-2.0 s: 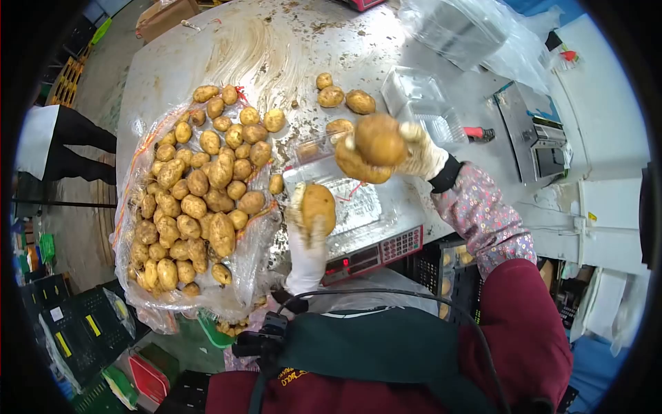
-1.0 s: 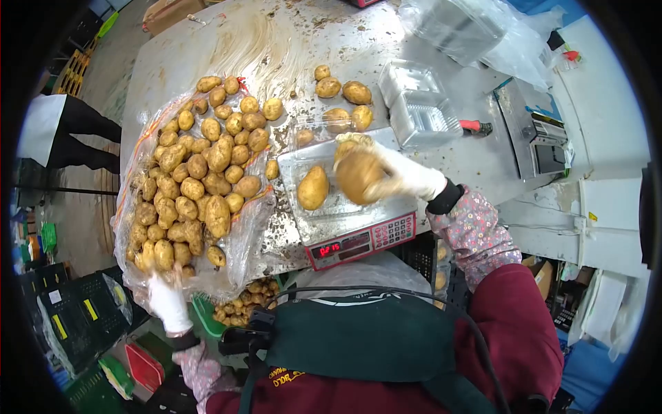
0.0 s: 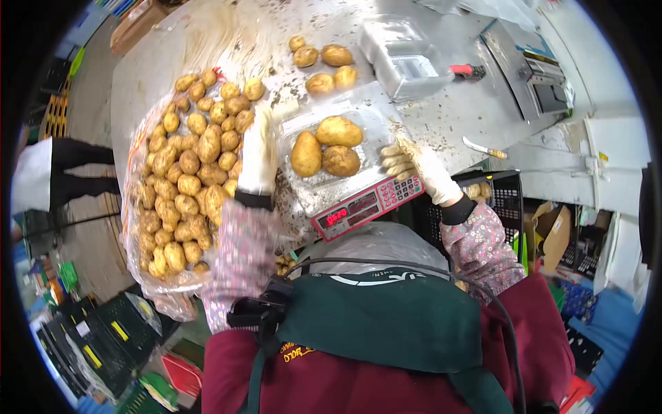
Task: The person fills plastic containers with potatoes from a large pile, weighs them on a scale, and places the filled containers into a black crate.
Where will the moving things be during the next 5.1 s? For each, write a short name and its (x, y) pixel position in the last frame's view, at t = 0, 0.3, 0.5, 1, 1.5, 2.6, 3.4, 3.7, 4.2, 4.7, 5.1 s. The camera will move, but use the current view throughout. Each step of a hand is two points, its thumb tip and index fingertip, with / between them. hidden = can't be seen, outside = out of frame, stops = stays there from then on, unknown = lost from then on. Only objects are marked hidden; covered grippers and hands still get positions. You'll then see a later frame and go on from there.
clear plastic clamshell container: (325, 143) (322, 149) (320, 152) (379, 166) (485, 239) hidden hidden hidden hidden hidden hidden
clear plastic clamshell container: hidden hidden hidden hidden (410, 65) (335, 152) stops
tapered yellow potato: (305, 154) (311, 154) (310, 154) (387, 147) (506, 235) hidden hidden hidden hidden hidden hidden
oblong yellow potato: (339, 131) (340, 133) (338, 135) (405, 181) (485, 246) hidden hidden hidden hidden hidden hidden
round brown potato: (340, 160) (342, 160) (340, 161) (391, 186) (489, 231) hidden hidden hidden hidden hidden hidden
round golden-brown potato: (321, 85) (321, 85) (321, 85) (321, 85) (321, 85) (321, 85) (344, 31) (326, 55) (348, 152) (354, 167) (354, 167)
round yellow potato: (345, 78) (345, 78) (345, 78) (345, 78) (345, 78) (343, 80) (321, 71) (299, 97) (339, 130) (359, 133) (359, 133)
oval brown potato: (305, 57) (305, 57) (305, 57) (305, 57) (305, 57) (305, 57) (305, 57) (305, 57) (305, 57) (307, 53) (292, 55)
left hand: (275, 108)/(285, 102) (297, 193)/(297, 184) (294, 194)/(292, 180) (347, 141)/(351, 121) (427, 85)/(417, 80) (355, 207)/(354, 190) (321, 119)/(302, 88) (300, 127)/(304, 100) (202, 145)/(197, 137) (311, 65)/(314, 52) (300, 43)/(300, 45)
right hand: (400, 144)/(387, 152) (383, 167)/(379, 164) (379, 165)/(376, 164) (445, 188)/(435, 167) (498, 247)/(496, 240) (328, 79)/(338, 74) (357, 17)/(317, 22) (346, 44)/(303, 51) (344, 164)/(331, 145) (422, 39)/(358, 44) (436, 61)/(386, 62)

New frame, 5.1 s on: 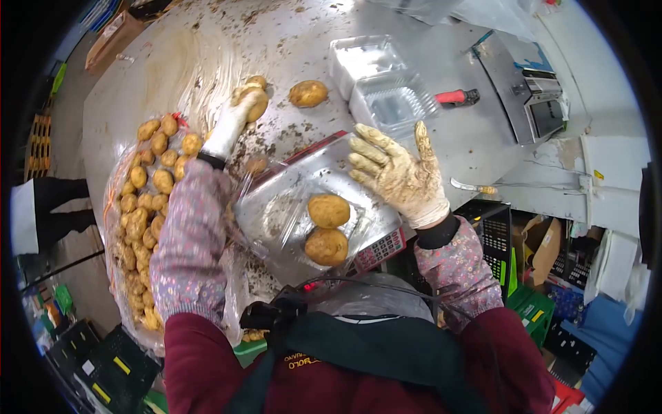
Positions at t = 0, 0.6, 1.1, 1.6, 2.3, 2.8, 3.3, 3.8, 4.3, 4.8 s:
clear plastic clamshell container: (310, 220) (310, 220) (300, 222) (305, 216) (309, 223) (296, 224) (422, 257) (467, 283) hidden hidden
clear plastic clamshell container: hidden hidden hidden hidden hidden hidden hidden (380, 107) (366, 189) (317, 223)
round golden-brown potato: (326, 246) (326, 246) (326, 251) (326, 256) (301, 253) (293, 253) (418, 255) hidden hidden hidden
round yellow potato: (329, 210) (329, 210) (329, 210) (329, 210) (333, 213) (334, 215) (442, 283) hidden hidden hidden
oval brown potato: (251, 103) (299, 245) (299, 245) (299, 245) (290, 231) (293, 226) (454, 249) hidden hidden hidden
left hand: (256, 94)/(258, 93) (263, 250)/(263, 236) (288, 290)/(269, 275) (300, 257)/(293, 238) (290, 281)/(285, 271) (276, 282)/(273, 265) (433, 246)/(437, 216) (390, 115)/(384, 110) (379, 244)/(387, 231) (326, 290)/(323, 270)
right hand: (426, 126)/(361, 130) (363, 215)/(355, 202) (325, 275)/(336, 242) (338, 281)/(338, 245) (368, 242)/(363, 233) (364, 251)/(361, 243) (460, 268)/(450, 247) (477, 288)/(472, 284) (514, 239)/(515, 235) (300, 105)/(306, 93)

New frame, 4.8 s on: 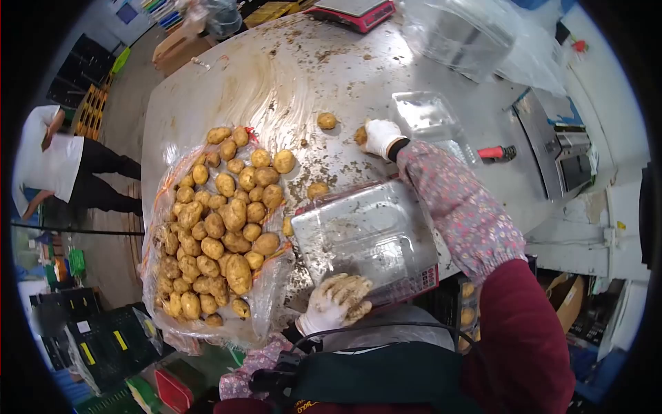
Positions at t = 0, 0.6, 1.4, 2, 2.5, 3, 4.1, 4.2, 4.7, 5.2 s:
blemished brown potato: (364, 136) (272, 205) hidden hidden hidden hidden hidden hidden hidden hidden
large muddy potato: (235, 214) (235, 214) (235, 214) (229, 211) (242, 255) (238, 283) (235, 299) (240, 295) (359, 298) (362, 291)
dark brown potato: (267, 176) (267, 176) (267, 176) (268, 181) (234, 207) (220, 250) (219, 265) (222, 261) (371, 259) (375, 263)
pale yellow potato: (283, 160) (283, 160) (276, 164) (270, 166) (252, 174) (252, 174) (265, 176) (265, 178) (403, 276) (397, 279)
small yellow potato: (261, 158) (261, 158) (261, 158) (261, 158) (261, 158) (261, 158) (259, 160) (259, 160) (404, 229) (432, 230)
left hand: (367, 304)/(369, 284) (247, 219)/(257, 196) (220, 367)/(205, 360) (235, 224)/(221, 202) (211, 238)/(226, 227) (204, 265)/(221, 243) (201, 281)/(219, 267) (205, 276)/(224, 259) (371, 271)/(362, 241) (304, 247)/(295, 226)
right hand: (366, 144)/(372, 135) (258, 238)/(230, 189) (273, 176)/(277, 169) (268, 184)/(264, 175) (240, 224)/(224, 191) (215, 253)/(208, 236) (252, 170)/(253, 162) (251, 162)/(254, 165) (391, 247)/(403, 213) (428, 245)/(439, 216)

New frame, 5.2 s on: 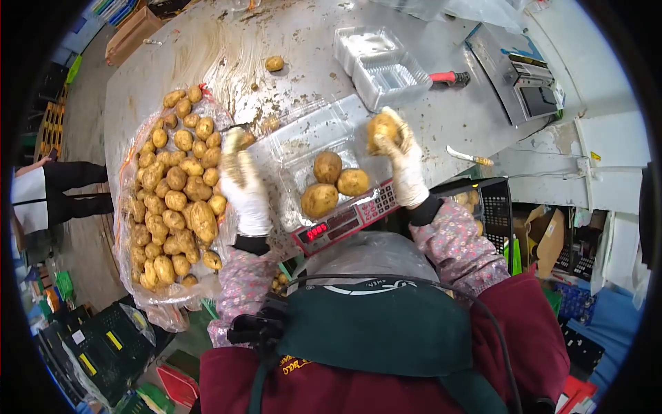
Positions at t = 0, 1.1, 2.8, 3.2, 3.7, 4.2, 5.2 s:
clear plastic clamshell container: (326, 166) (326, 166) (326, 166) (329, 162) (327, 180) (313, 173) (466, 290)
large muddy potato: (319, 201) (319, 201) (319, 201) (319, 201) (327, 198) (325, 187) hidden
pale yellow potato: (353, 182) (353, 182) (353, 182) (353, 182) (358, 179) (370, 185) hidden
small yellow potato: (383, 130) (302, 179) (304, 175) (304, 175) (305, 175) (321, 151) hidden
left hand: (252, 155)/(242, 135) (262, 175)/(265, 169) (206, 336)/(189, 330) (222, 249)/(222, 237) (305, 224)/(306, 217) (289, 202)/(282, 183) (389, 83)/(384, 80)
right hand: (378, 138)/(386, 113) (314, 179)/(302, 159) (340, 158)/(333, 146) (354, 106)/(350, 107) (382, 193)/(376, 183) (386, 205)/(381, 193) (476, 296)/(475, 294)

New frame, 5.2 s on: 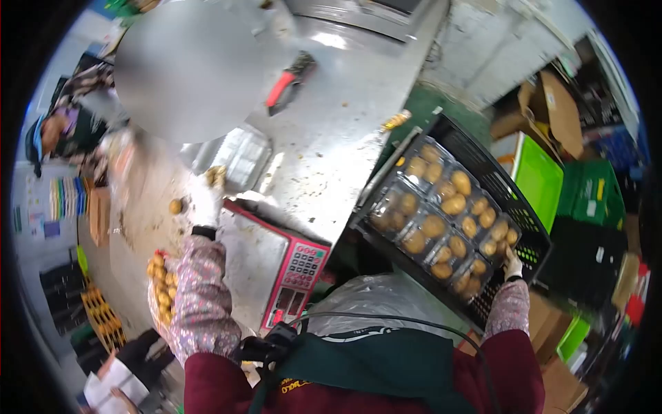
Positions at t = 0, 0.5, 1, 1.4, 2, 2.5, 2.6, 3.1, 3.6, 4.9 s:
clear plastic clamshell container: (233, 157) (224, 255) (228, 284) stops
very large oblong potato: (217, 341) (217, 341) (217, 341) (215, 349) (224, 362) (217, 357) (219, 350) (265, 359) (255, 367) (234, 304)
speckled oval yellow potato: hidden hidden (180, 353) (190, 344) (177, 343) (150, 351) (152, 342) (204, 401) (203, 378) (249, 285)
oblong reddish-brown potato: hidden hidden hidden hidden (193, 340) (164, 357) (166, 349) outside hidden hidden
left hand: (222, 172)/(219, 171) (241, 293)/(235, 287) (221, 352)/(208, 353) (211, 356)/(203, 353) (213, 378)/(211, 362) (214, 376)/(204, 357) (211, 367)/(204, 349) (246, 373)/(246, 359) (241, 382)/(235, 366) (195, 359)/(185, 354)
right hand: (508, 247)/(509, 243) (490, 173)/(497, 167) (166, 273)/(158, 268) (197, 338)/(186, 335) (181, 341)/(178, 333) (150, 350)/(152, 342) (145, 335)/(149, 334) (188, 396)/(194, 400) (191, 375)/(194, 383) (263, 249)/(254, 241)

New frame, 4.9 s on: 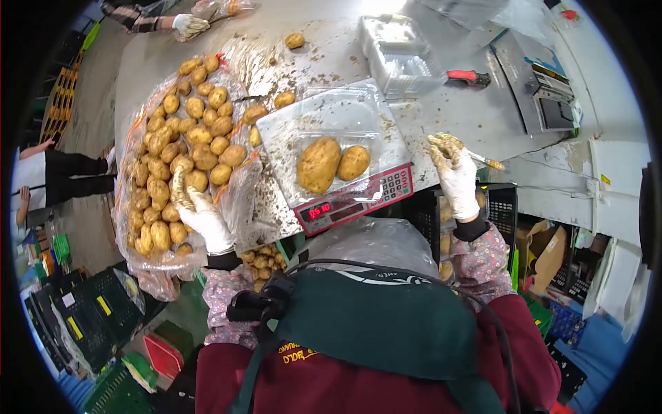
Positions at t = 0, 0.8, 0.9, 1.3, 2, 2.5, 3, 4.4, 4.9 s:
clear plastic clamshell container: (339, 148) (339, 148) (339, 148) (339, 148) (339, 148) (339, 148) (339, 148) (340, 159) (357, 153)
small round potato: (295, 40) (295, 40) (295, 40) (292, 41) (317, 56) (399, 128) (403, 156) (353, 172) (360, 166)
very large oblong potato: (319, 165) (319, 165) (319, 165) (319, 165) (319, 165) (321, 171) (323, 178) (319, 168) (343, 142)
speckled oval yellow potato: (354, 162) (354, 162) (354, 162) (354, 162) (354, 162) (354, 162) (354, 162) (355, 148) (376, 147)
left hand: (193, 186)/(183, 170) (182, 226)/(175, 216) (182, 223)/(176, 212) (185, 224)/(185, 214) (224, 163)/(225, 149) (366, 174)/(362, 130) (346, 142)/(348, 122) (301, 202)/(300, 194) (300, 164)/(309, 149)
right hand: (432, 153)/(433, 141) (327, 64)/(326, 60) (317, 56)/(319, 50) (288, 43)/(286, 36) (323, 43)/(303, 42) (414, 140)/(393, 103) (426, 143)/(400, 135) (389, 189)/(382, 187) (403, 197)/(391, 194)

